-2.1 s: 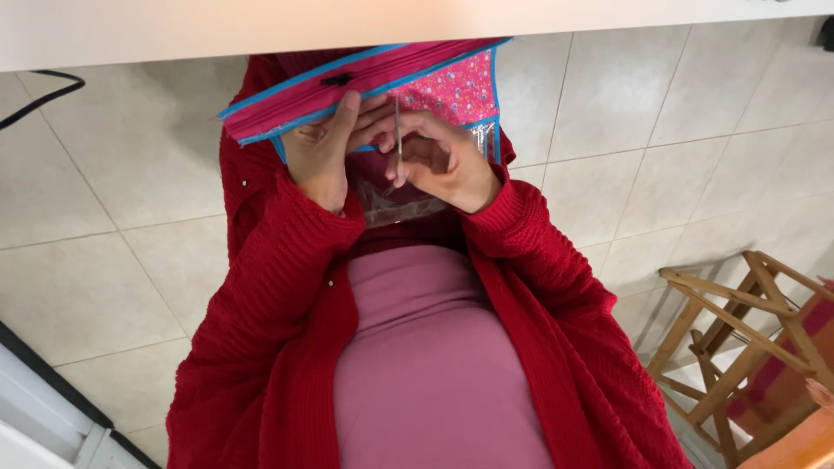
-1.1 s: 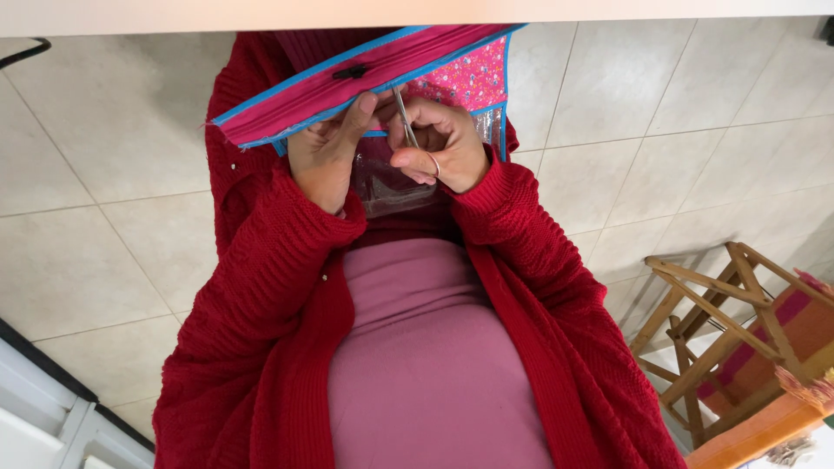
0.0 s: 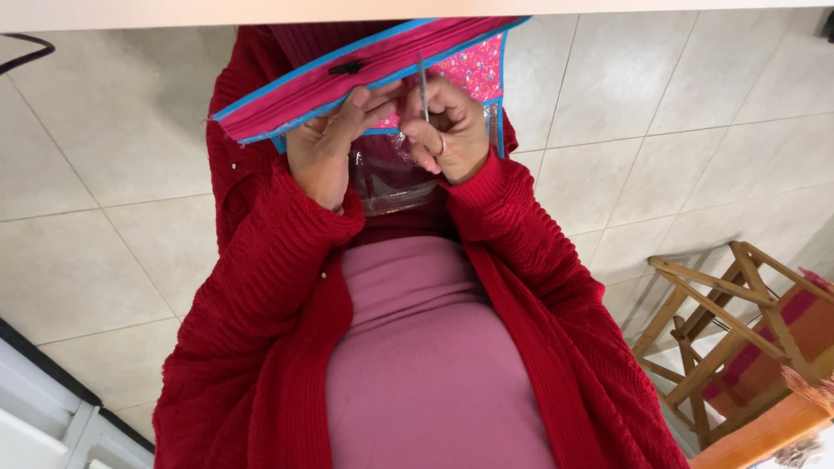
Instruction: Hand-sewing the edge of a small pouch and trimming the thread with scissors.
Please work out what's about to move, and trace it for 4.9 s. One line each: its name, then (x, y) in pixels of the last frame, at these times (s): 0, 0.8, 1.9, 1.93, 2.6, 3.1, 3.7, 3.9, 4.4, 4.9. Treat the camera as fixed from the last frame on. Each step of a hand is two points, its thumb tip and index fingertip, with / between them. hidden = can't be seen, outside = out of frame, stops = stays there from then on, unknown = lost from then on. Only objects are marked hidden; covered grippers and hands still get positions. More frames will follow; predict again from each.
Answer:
small metal scissors: (426, 111) (407, 132) (391, 135) (386, 136) (367, 145) (364, 141) (364, 142) (361, 139) (407, 127) (426, 97)
left hand: (368, 95)/(381, 82) (375, 98)/(390, 82) (330, 89)/(357, 78) (330, 93)/(357, 78) (333, 107)/(359, 82) (318, 109)/(352, 79) (321, 108)/(354, 79) (324, 107)/(359, 80) (324, 100)/(357, 82) (287, 109)/(306, 147)
right hand: (399, 131)/(411, 124) (390, 157)/(395, 142) (369, 158)/(380, 145) (364, 159)/(377, 147) (347, 172)/(352, 158) (341, 169)/(356, 150) (341, 170)/(354, 152) (337, 166)/(354, 150) (373, 116)/(389, 119) (424, 74)/(406, 66)

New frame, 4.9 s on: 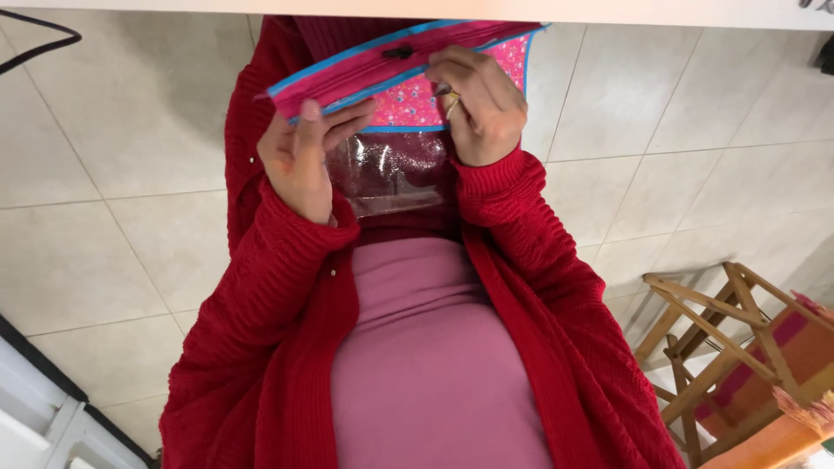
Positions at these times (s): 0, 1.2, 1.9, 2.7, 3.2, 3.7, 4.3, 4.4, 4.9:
pink zippered pouch with blue trim: (407, 104) (421, 105) (421, 106) (422, 104) stops
small metal scissors: (450, 102) (394, 144) (381, 166) (385, 155) (383, 153) (389, 144) (430, 140) (425, 117) (398, 159)
left hand: (316, 107)/(329, 145) (334, 110)/(359, 133) (345, 98)/(363, 98) (360, 96)/(377, 89) (357, 95)/(378, 99) (361, 98)/(378, 93) (352, 98)/(367, 89) (350, 104)/(360, 92) (355, 101)/(369, 93)
right hand: (450, 80)/(431, 72) (382, 173)/(377, 173) (353, 154)/(355, 137) (359, 185)/(371, 179) (355, 180)/(365, 172) (363, 170)/(378, 172) (390, 131)/(387, 119) (391, 101)/(391, 85) (374, 141)/(372, 128)

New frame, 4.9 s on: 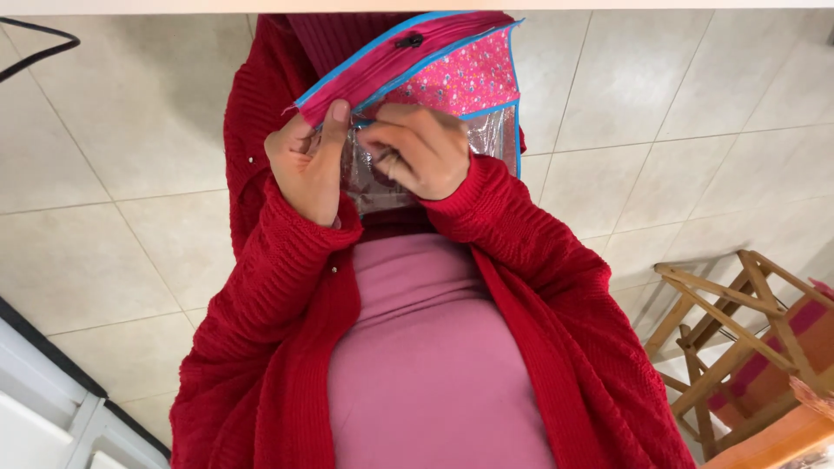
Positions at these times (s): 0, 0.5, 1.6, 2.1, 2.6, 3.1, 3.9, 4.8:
small metal scissors: (390, 160) (383, 157) (388, 147) (396, 141) (390, 134) (380, 157) (384, 145) (387, 145)
left hand: (343, 103)/(357, 94) (342, 102)/(355, 93) (362, 99)/(369, 92) (362, 96)/(368, 87) (336, 103)/(322, 153) (348, 104)/(372, 98) (347, 105)/(362, 121) (355, 105)/(375, 95)
right hand: (363, 143)/(361, 130) (355, 137)/(352, 124) (362, 173)/(372, 168) (368, 158)/(377, 158) (367, 107)/(376, 106) (358, 186)/(359, 173) (366, 160)/(367, 156) (369, 168)/(368, 162)

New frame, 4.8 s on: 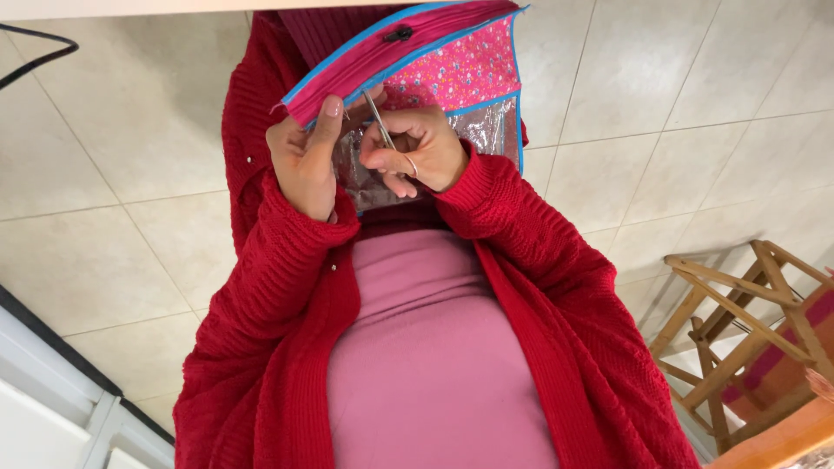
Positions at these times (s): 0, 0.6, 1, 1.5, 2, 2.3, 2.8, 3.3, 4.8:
small metal scissors: (387, 137) (392, 131) (386, 140) (386, 135) (384, 143) (384, 137) (385, 135) (393, 133) (364, 152)
left hand: (351, 95)/(372, 85) (338, 103)/(354, 89) (346, 100)/(366, 88) (357, 96)/(377, 88) (350, 90)/(375, 93) (359, 93)/(382, 96) (362, 93)/(385, 104) (345, 107)/(359, 125) (305, 106)/(324, 126)
right hand: (369, 161)/(367, 155) (369, 152)/(369, 150) (366, 165)/(368, 160) (364, 157)/(366, 155) (366, 170)/(368, 166) (365, 162)/(367, 158) (366, 157)/(369, 157) (375, 157)/(373, 155) (350, 186)/(349, 179)

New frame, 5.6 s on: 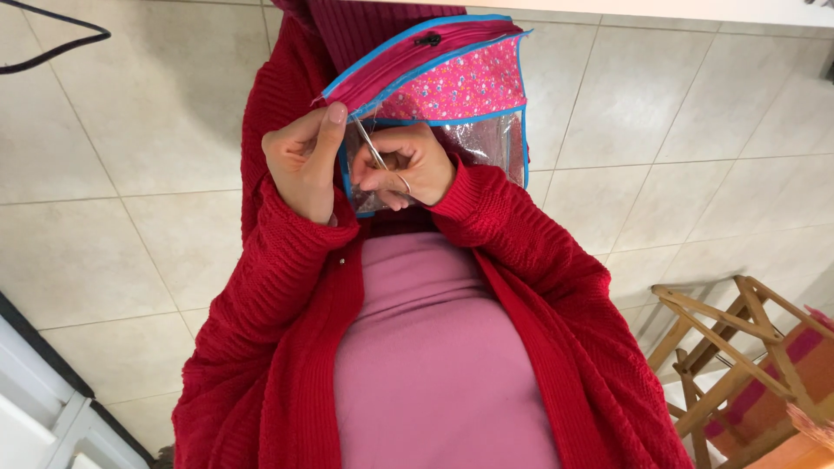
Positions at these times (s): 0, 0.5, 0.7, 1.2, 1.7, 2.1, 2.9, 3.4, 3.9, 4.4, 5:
small metal scissors: (378, 156) (388, 152) (382, 156) (392, 146) (384, 154) (386, 156) (390, 153) (390, 151) (390, 148) (435, 130) (409, 160)
right hand: (360, 186)/(361, 182) (372, 179)/(368, 177) (368, 189)/(364, 184) (371, 167)/(371, 168) (370, 184)/(367, 181) (373, 186)/(370, 184) (377, 178)/(372, 181) (379, 175)/(371, 176) (380, 173)/(372, 173) (405, 134)/(398, 128) (381, 138)/(378, 131)

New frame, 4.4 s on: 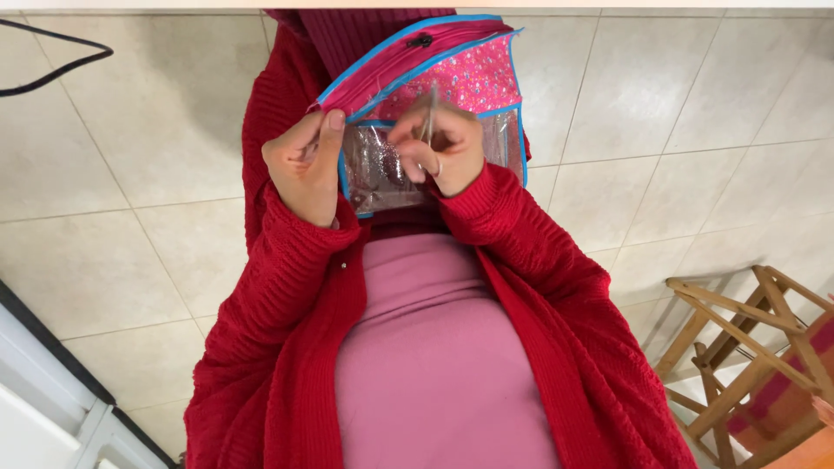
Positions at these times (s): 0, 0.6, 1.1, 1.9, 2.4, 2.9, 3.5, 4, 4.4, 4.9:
small metal scissors: (429, 133) (404, 164) (410, 146) (470, 111) (447, 101) (443, 103) (419, 128) (418, 126) stops
left hand: (338, 113)/(343, 152) (341, 114)/(351, 150) (340, 114)/(350, 148) (313, 107)/(286, 158) (319, 106)/(297, 156) (388, 107)/(390, 94) (393, 87)/(389, 81) stops
right hand: (398, 138)/(392, 132) (375, 143)/(373, 136) (369, 132)/(385, 113) (435, 86)/(437, 89) (414, 73)/(414, 78) (420, 70)/(423, 65) (400, 143)/(404, 161) (401, 139)/(405, 161) (407, 125)/(408, 154) (408, 130)/(407, 162)

